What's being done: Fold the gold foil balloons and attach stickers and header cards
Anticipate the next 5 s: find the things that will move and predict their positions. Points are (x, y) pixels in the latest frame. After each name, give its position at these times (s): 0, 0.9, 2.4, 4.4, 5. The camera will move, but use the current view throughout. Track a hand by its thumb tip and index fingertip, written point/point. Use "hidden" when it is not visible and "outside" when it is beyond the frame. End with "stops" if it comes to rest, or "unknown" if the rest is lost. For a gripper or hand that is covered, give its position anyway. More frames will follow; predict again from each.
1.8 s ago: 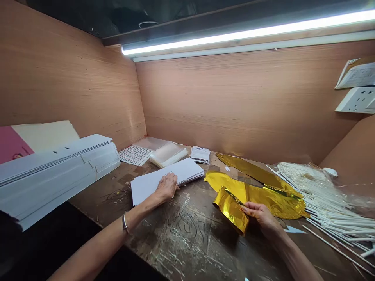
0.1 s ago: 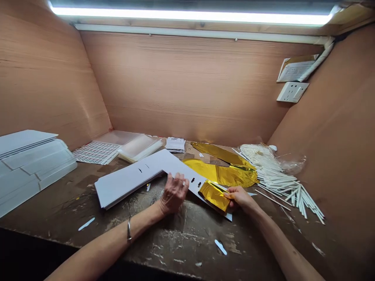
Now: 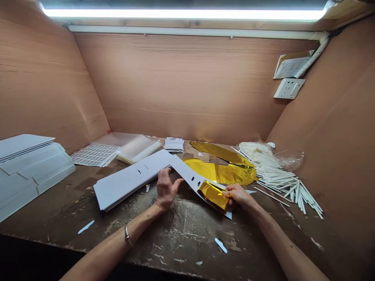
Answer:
white printed header card: (191, 178) (219, 191) (216, 178) hidden (197, 170)
left hand: (181, 177)/(174, 170) (215, 203)/(216, 187) (213, 190)/(217, 180) (125, 141)/(127, 148) (143, 142)/(146, 145)

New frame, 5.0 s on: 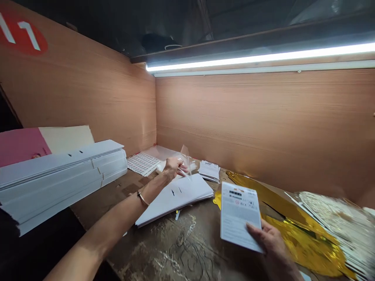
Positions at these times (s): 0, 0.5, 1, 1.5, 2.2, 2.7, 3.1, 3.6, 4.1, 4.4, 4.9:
white printed header card: (241, 216) outside outside (258, 274) (254, 250) (267, 262) (263, 252) (261, 249) (254, 234) (253, 231) (252, 227)
clear plastic bag: (183, 162) (254, 268) outside (259, 261) (265, 226) (286, 273) (280, 266) (276, 262) (273, 251) (271, 249) (267, 240)
left hand: (184, 163)/(186, 166) (235, 217)/(233, 218) (232, 218)/(228, 221) (234, 220)/(226, 225) (253, 236)/(252, 228) (261, 261)/(264, 255) (256, 263)/(259, 252) (250, 255)/(253, 254) (254, 250)/(248, 232) (261, 262)/(255, 249) (261, 250)/(253, 249)
right hand: (249, 224)/(242, 219) outside outside outside/(261, 268) (266, 259)/(260, 248) (277, 278)/(269, 265) outside (277, 277)/(268, 270) outside/(342, 277) outside outside

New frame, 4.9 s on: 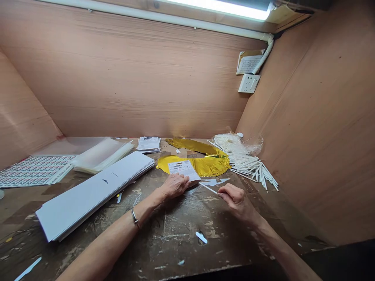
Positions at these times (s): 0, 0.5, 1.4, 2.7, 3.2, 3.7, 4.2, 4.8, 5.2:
clear plastic bag: (185, 175) (185, 177) (184, 177) (184, 180) (184, 182) (184, 182) (185, 182) (182, 176) (181, 176)
left hand: (190, 183)/(187, 185) (189, 189)/(188, 184) (188, 189)/(186, 185) (191, 181)/(193, 174) (192, 184)/(194, 178) (192, 184)/(194, 177) (189, 181)/(190, 173) (176, 178)/(180, 179) (179, 181)/(183, 179)
right hand: (221, 192)/(218, 196) (204, 189)/(201, 190) (201, 183)/(199, 183) (204, 188)/(203, 190) (204, 190)/(202, 192) (202, 193)/(201, 196) (198, 186)/(201, 183) (195, 175)/(197, 176) (184, 190)/(183, 191)

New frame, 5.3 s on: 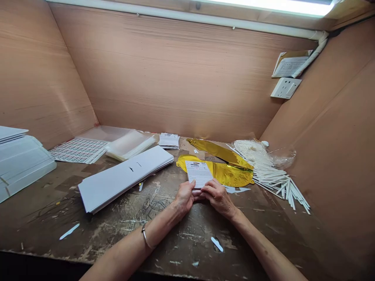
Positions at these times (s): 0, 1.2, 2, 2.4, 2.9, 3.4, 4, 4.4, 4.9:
white printed header card: (199, 175) (197, 170) (198, 179) (199, 179) (200, 179) (185, 143) (169, 137) (173, 139) (170, 138)
clear plastic bag: (199, 176) (197, 171) (198, 180) (199, 180) (200, 180) (185, 144) (169, 137) (173, 139) (170, 139)
left hand: (197, 181)/(201, 180) (188, 175)/(193, 176) (197, 200)/(197, 192) (192, 187)/(190, 186) (195, 185)/(190, 183) (177, 146)/(176, 147) (165, 137)/(163, 137) (183, 144)/(182, 138) (179, 146)/(180, 141)
right hand: (203, 191)/(202, 194) (251, 176)/(246, 173) (211, 192)/(210, 195) (209, 191)/(214, 190) (212, 193)/(215, 193) (192, 149)/(197, 156) (179, 139)/(181, 143) (229, 160)/(230, 157) (237, 165)/(237, 167)

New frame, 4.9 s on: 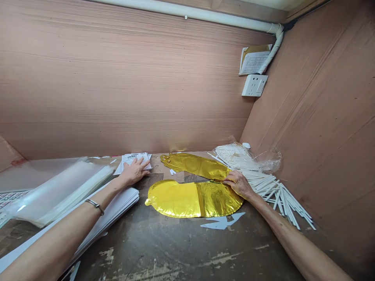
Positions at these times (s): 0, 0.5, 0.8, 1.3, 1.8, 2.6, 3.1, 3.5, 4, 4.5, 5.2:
gold foil balloon: (196, 199) (191, 201) (194, 199) (196, 198) (206, 177) (161, 185) (188, 221) (195, 237) (203, 225) (190, 235) (188, 230)
left hand: (148, 171)/(151, 162) (218, 174)/(211, 182) (213, 176)/(205, 182) (205, 175)/(200, 179) (192, 163)/(193, 169) (164, 177)/(169, 177) (148, 190)/(157, 183) (138, 203)/(131, 199) (148, 205)/(149, 204) (151, 198)/(149, 194) (148, 193)/(147, 189)
right hand: (224, 181)/(224, 182) (219, 172)/(219, 175) (224, 175)/(222, 169) (221, 169)/(223, 172) (219, 121)/(226, 125) (175, 124)/(181, 132) (232, 250)/(227, 250) outside (167, 238)/(166, 213) (192, 256)/(182, 225) outside

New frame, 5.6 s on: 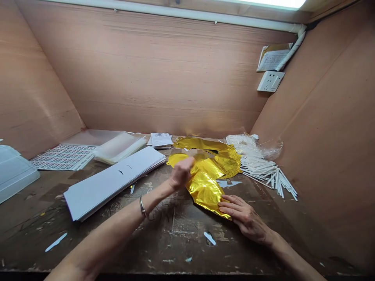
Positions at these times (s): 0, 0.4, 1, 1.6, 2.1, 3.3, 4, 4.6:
gold foil balloon: (205, 186) (203, 179) (195, 186) (197, 184) (199, 183) (198, 177) (199, 178) (201, 169)
left hand: (191, 167)/(194, 167) (203, 196)/(205, 198) (203, 213)/(195, 205) (203, 218)/(203, 202) (197, 203)/(199, 193) unknown
right hand: (233, 215)/(219, 211) (220, 186)/(216, 188) (187, 174)/(187, 175) (198, 163)/(195, 161) (209, 201)/(197, 195) (210, 181)/(206, 179) (211, 179)/(206, 180) (202, 177)/(203, 171)

